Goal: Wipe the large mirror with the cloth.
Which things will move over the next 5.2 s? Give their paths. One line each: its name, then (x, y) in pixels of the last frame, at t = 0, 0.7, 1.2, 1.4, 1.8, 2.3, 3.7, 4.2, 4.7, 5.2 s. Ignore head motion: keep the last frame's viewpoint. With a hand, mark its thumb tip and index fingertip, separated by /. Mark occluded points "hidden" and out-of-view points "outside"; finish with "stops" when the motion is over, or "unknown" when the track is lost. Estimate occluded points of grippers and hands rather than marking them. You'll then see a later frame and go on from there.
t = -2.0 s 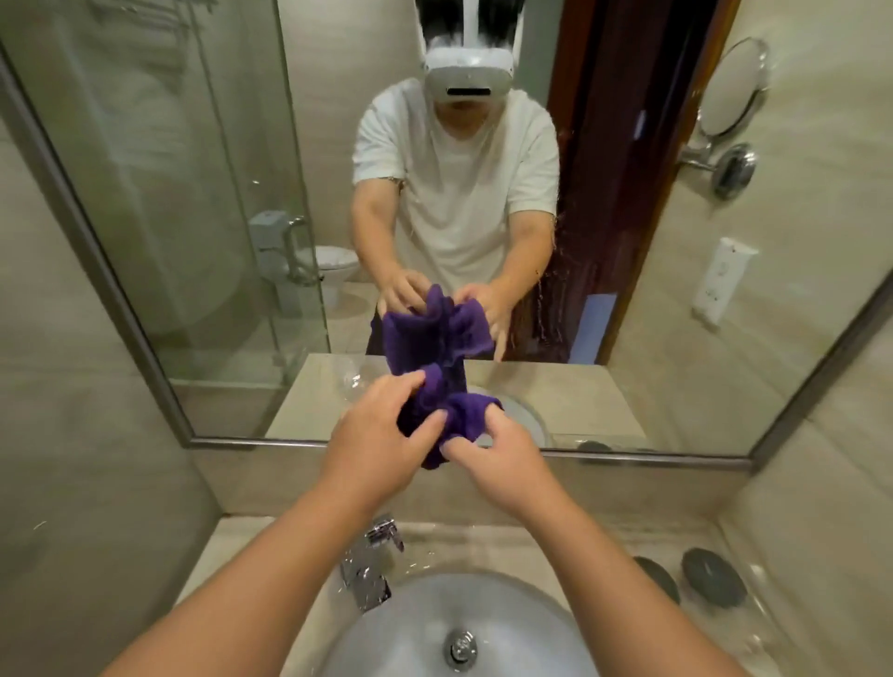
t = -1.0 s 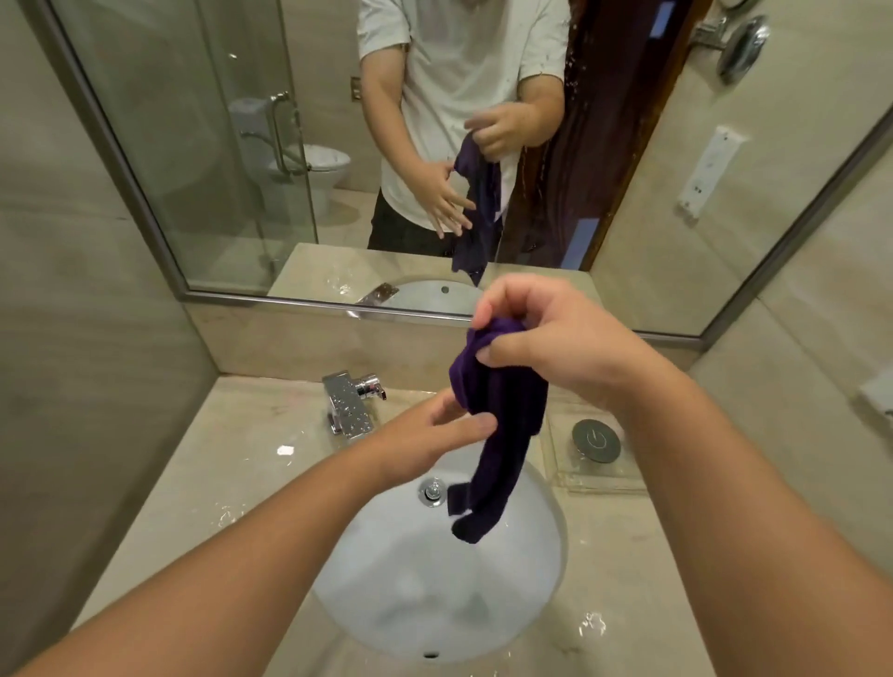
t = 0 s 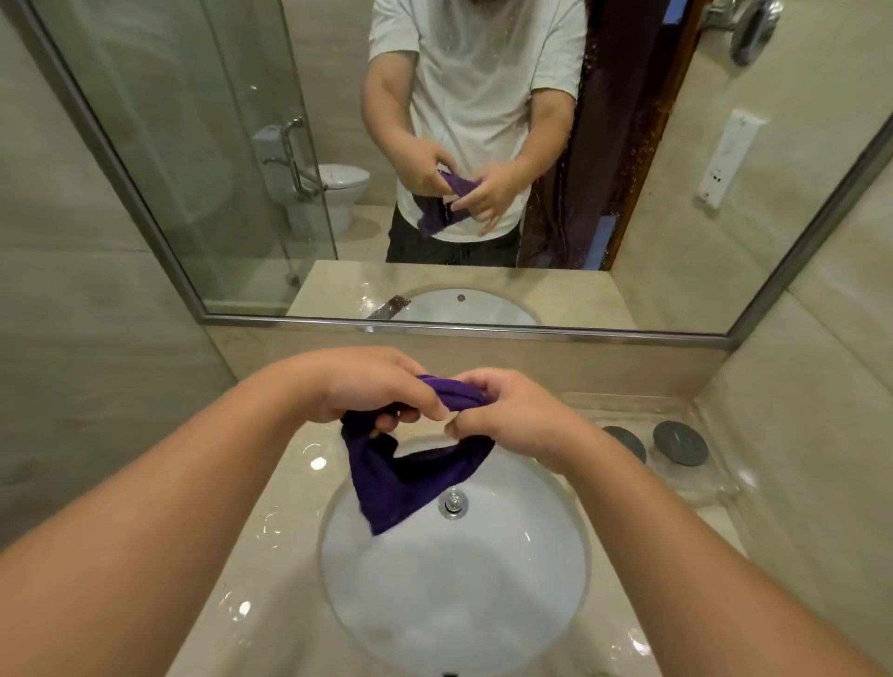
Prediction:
purple cloth: (407, 468) (437, 395) (399, 445) (401, 461) (418, 485) (423, 460) (479, 435) (451, 409) (443, 444) (453, 437)
left hand: (444, 421)/(435, 417) (448, 448)/(444, 445) (413, 399)/(436, 435) (412, 484)/(434, 485) (408, 527)/(412, 497) (442, 497)/(435, 490) (499, 478)/(491, 468) unknown
right hand: (452, 437)/(436, 400) (455, 327)/(461, 327) (420, 490)/(388, 460) (439, 490)/(413, 392) (430, 503)/(427, 483) (434, 451)/(414, 418) (462, 376)/(469, 395) (440, 368)/(402, 372) (434, 365)/(442, 406) (447, 418)/(449, 435)

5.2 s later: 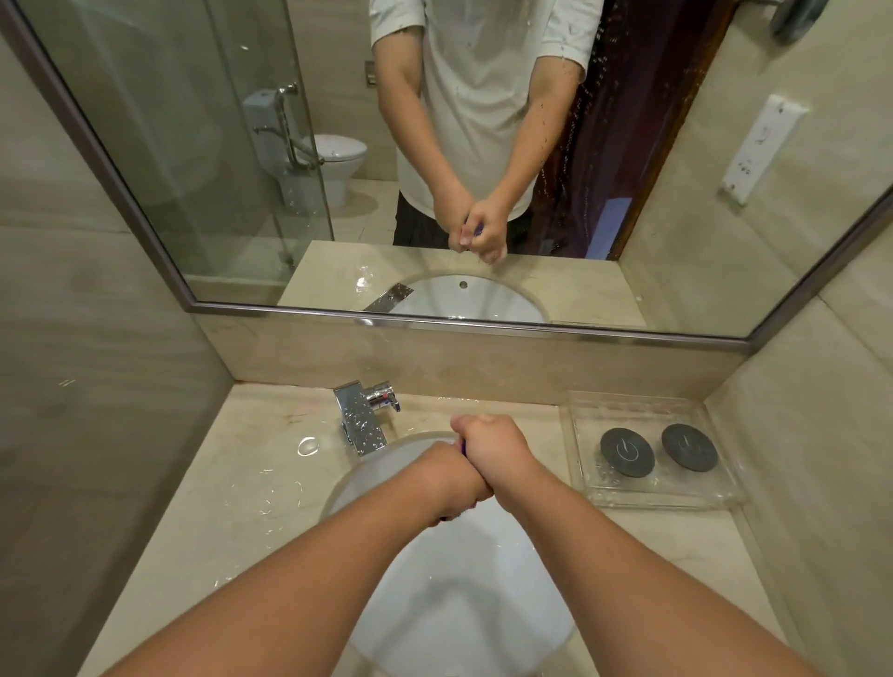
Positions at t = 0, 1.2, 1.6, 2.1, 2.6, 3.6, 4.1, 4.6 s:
purple cloth: (460, 447) (433, 458) (456, 426) (458, 420) (464, 379) (419, 333) (445, 381) (592, 362)
left hand: (474, 486)/(479, 483) (456, 475)/(448, 462) (448, 441)/(446, 434) (445, 430)/(449, 420) (459, 381)/(461, 364) (452, 122)/(439, 180) (483, 153)/(476, 181) (512, 174)/(503, 210)
right hand: (454, 426)/(457, 446) (460, 434)/(466, 424) (483, 423)/(480, 423) (483, 422)/(481, 420) (481, 370)/(455, 372) (416, 403)/(420, 383) (457, 345)/(459, 349) (649, 329)/(673, 346)

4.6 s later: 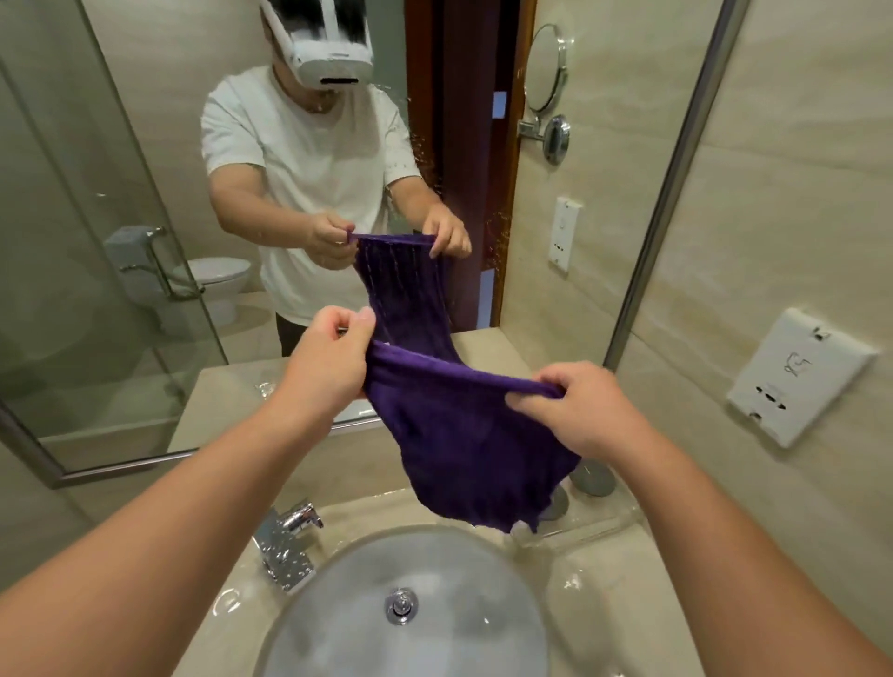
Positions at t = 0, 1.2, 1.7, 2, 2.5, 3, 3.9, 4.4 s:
purple cloth: (467, 436) (523, 433) (550, 393) (547, 393) (562, 384) (474, 408) (621, 197) (550, 376)
left hand: (367, 302)/(367, 330) (493, 430)/(480, 389) (503, 382)/(496, 402) (507, 391)/(518, 440) (514, 392)/(544, 398) (414, 417)/(439, 418) (548, 188)/(568, 194) (520, 375)/(529, 379)
right hand: (503, 398)/(524, 406) (579, 481)/(575, 412) (585, 360)/(605, 360) (582, 370)/(576, 368) (568, 373)/(583, 371) (464, 389)/(481, 382) (620, 133)/(624, 132) (575, 347)/(581, 363)

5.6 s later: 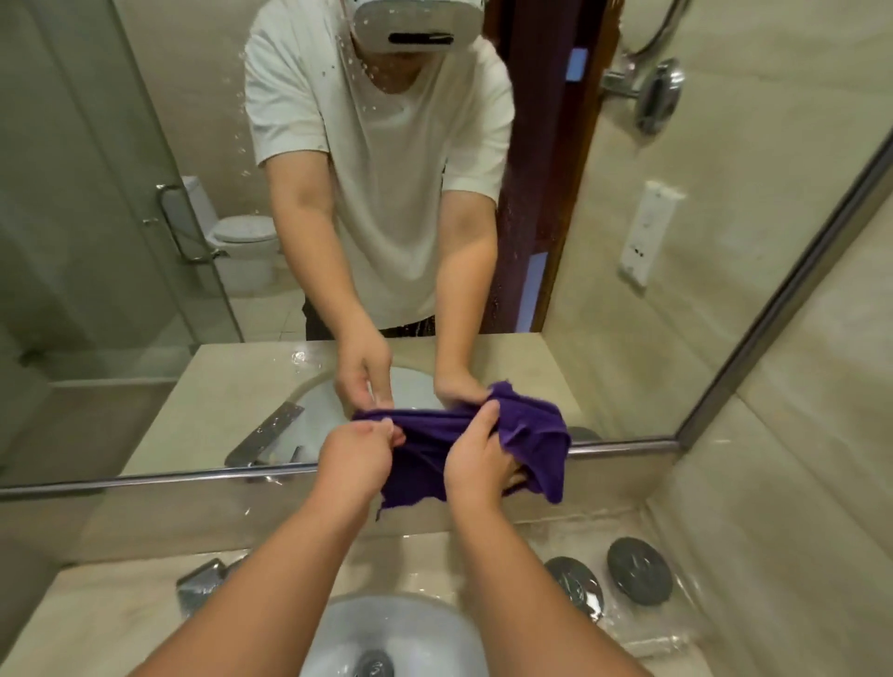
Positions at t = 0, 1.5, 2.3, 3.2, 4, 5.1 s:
purple cloth: (460, 449) (451, 307) (426, 413) (281, 209) (316, 452) (134, 196)
left hand: (387, 425)/(408, 435) (423, 312)/(332, 292) (412, 423)/(336, 405) (259, 191)/(112, 136) (308, 449)/(248, 407) (100, 192)/outside
right hand: (499, 402)/(518, 409) (444, 294)/(494, 273) (418, 408)/(460, 385) (286, 183)/(389, 177) (339, 451)/(367, 439) (114, 200)/(236, 162)

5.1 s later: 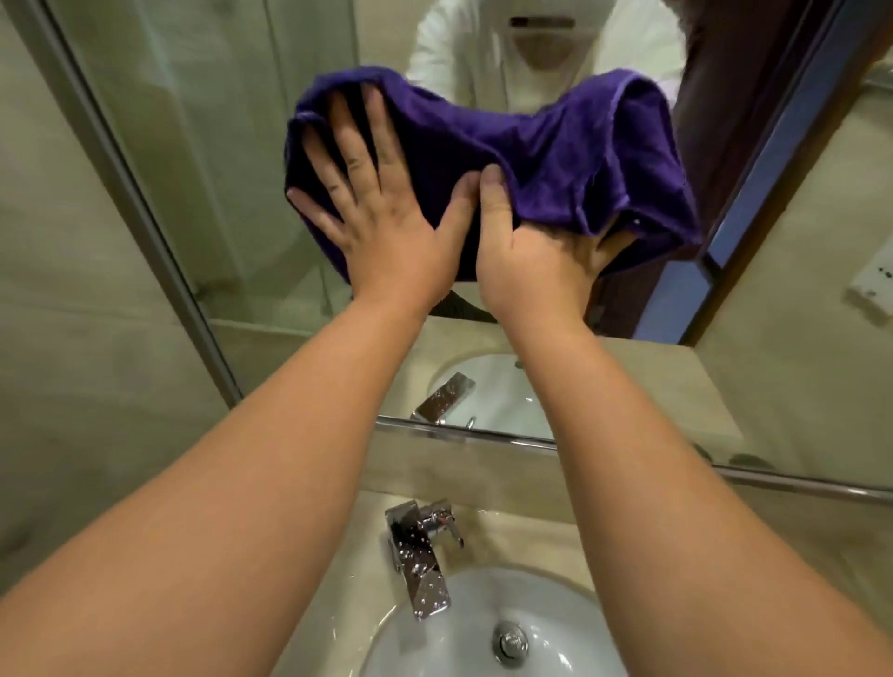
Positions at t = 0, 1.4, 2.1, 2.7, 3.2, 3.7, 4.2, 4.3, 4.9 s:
purple cloth: (491, 170) outside (339, 356) (283, 246) (303, 380) (311, 26) (276, 63) (272, 68) (395, 240)
left hand: (478, 165)/(365, 102) outside (342, 370)/(234, 343) (281, 264)/(174, 190) (297, 391)/(231, 362) (328, 66)/outside (318, 128)/outside (311, 134)/outside (377, 232)/(304, 153)
right hand: (492, 173)/(563, 144) outside (337, 386)/(365, 348) (278, 262)/(324, 222) (297, 406)/(335, 376) outside outside outside (397, 260)/(446, 181)

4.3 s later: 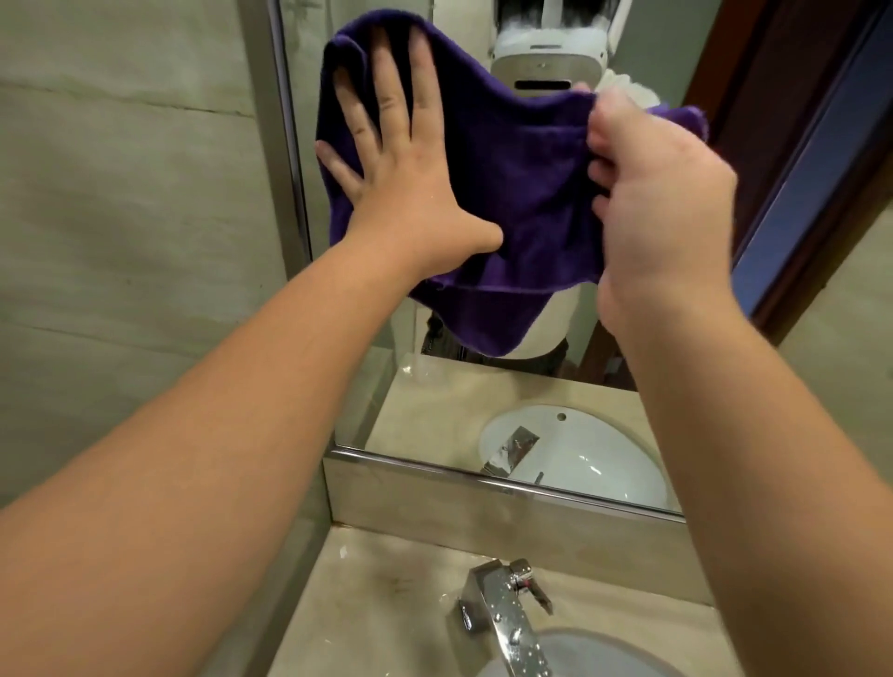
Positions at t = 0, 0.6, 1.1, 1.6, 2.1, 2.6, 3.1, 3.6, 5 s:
purple cloth: (495, 188) (537, 320) (553, 328) (548, 366) (435, 471) (466, 482) (547, 499) (427, 419) (420, 320)
left hand: (493, 233)/(411, 43) (524, 312)/(470, 243) (535, 320)/(459, 267) (534, 381)/(486, 301) (405, 470)/(349, 442) (458, 486)/(392, 455) (522, 492)/(462, 464) (385, 394)/(317, 388) (389, 293)/(315, 241)
right hand: (595, 98)/(574, 115) (531, 335)/(587, 272) (544, 333)/(604, 264) (550, 384)/(604, 318) (459, 512)/(439, 455) (495, 530)/(485, 479) (569, 533)/(558, 488) (450, 452)/(436, 402) (433, 372)/(428, 301)

